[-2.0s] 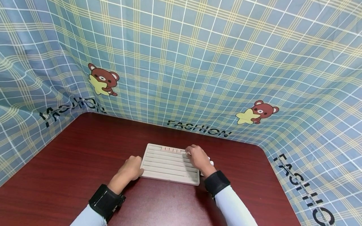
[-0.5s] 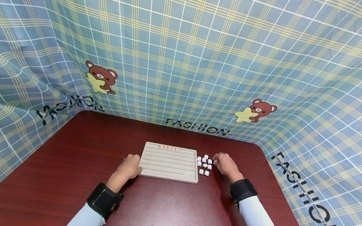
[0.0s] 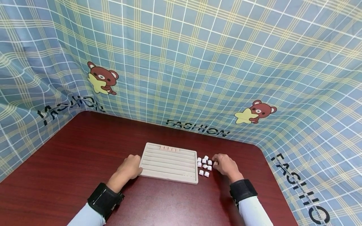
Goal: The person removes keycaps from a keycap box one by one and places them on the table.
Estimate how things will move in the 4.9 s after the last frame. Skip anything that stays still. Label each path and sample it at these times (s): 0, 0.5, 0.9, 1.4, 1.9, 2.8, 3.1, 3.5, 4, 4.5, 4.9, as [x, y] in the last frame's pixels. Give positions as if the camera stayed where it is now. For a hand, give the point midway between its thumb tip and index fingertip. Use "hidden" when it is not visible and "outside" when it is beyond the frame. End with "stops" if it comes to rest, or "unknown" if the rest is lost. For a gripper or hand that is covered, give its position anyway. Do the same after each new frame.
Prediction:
pale pink keycap: [178, 150] [178, 150] [178, 150] [178, 150] [177, 150] [178, 150] [178, 150] [181, 150] [194, 154] [213, 163] [215, 169]
right hand: [215, 163] [207, 157] [192, 153] [181, 150] [177, 151] [178, 152] [178, 152] [180, 151] [192, 156] [212, 165] [215, 171]

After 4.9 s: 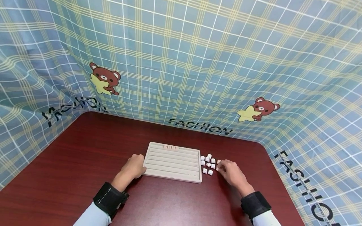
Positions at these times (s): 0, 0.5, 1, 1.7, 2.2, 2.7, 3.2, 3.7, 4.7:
pale pink keycap: [177, 148] [177, 148] [177, 148] [177, 148] [177, 148] [177, 148] [181, 149] [198, 157] [217, 174]
right hand: [218, 170] [218, 167] [198, 155] [178, 148] [177, 150] [177, 150] [180, 150] [196, 158] [218, 175]

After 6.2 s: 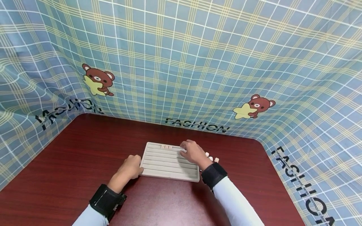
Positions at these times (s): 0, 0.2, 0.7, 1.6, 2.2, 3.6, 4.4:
pale pink keycap: [170, 148] [170, 148] [171, 147] [170, 147] [171, 147] [214, 153] [221, 161]
right hand: [181, 151] [176, 149] [170, 148] [170, 148] [171, 149] [215, 153] [223, 161]

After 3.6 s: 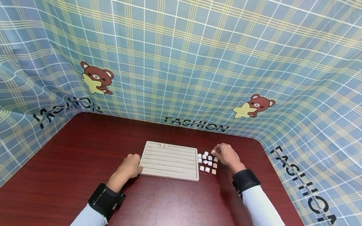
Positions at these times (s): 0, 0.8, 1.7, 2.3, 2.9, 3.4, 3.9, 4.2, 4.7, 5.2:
pale pink keycap: [213, 152] [221, 161] stops
pale pink keycap: [166, 146] [166, 146] [166, 146] [166, 146] [166, 146] [167, 146] [167, 146] [170, 146] [183, 148] [198, 153]
right hand: [214, 153] [222, 160] [208, 150] [180, 146] [168, 146] [168, 148] [167, 148] [169, 148] [180, 150] [198, 155]

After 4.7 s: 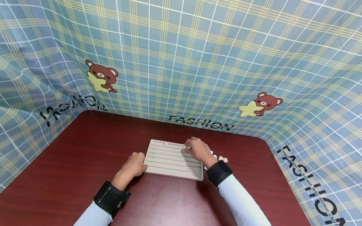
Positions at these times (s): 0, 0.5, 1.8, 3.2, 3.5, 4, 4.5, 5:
pale pink keycap: [187, 148] [203, 152] [226, 166] stops
pale pink keycap: [166, 144] [166, 144] [166, 144] [166, 144] [166, 144] [165, 145] [165, 145] [174, 146]
right hand: [185, 149] [203, 154] [227, 168] [170, 147] [164, 145] [164, 146] [165, 146] [172, 148]

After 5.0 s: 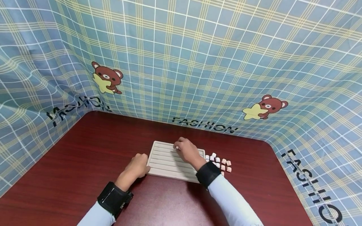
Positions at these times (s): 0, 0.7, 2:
pale pink keycap: [177, 148] [221, 169] hidden
right hand: [175, 149] [220, 171] [225, 168]

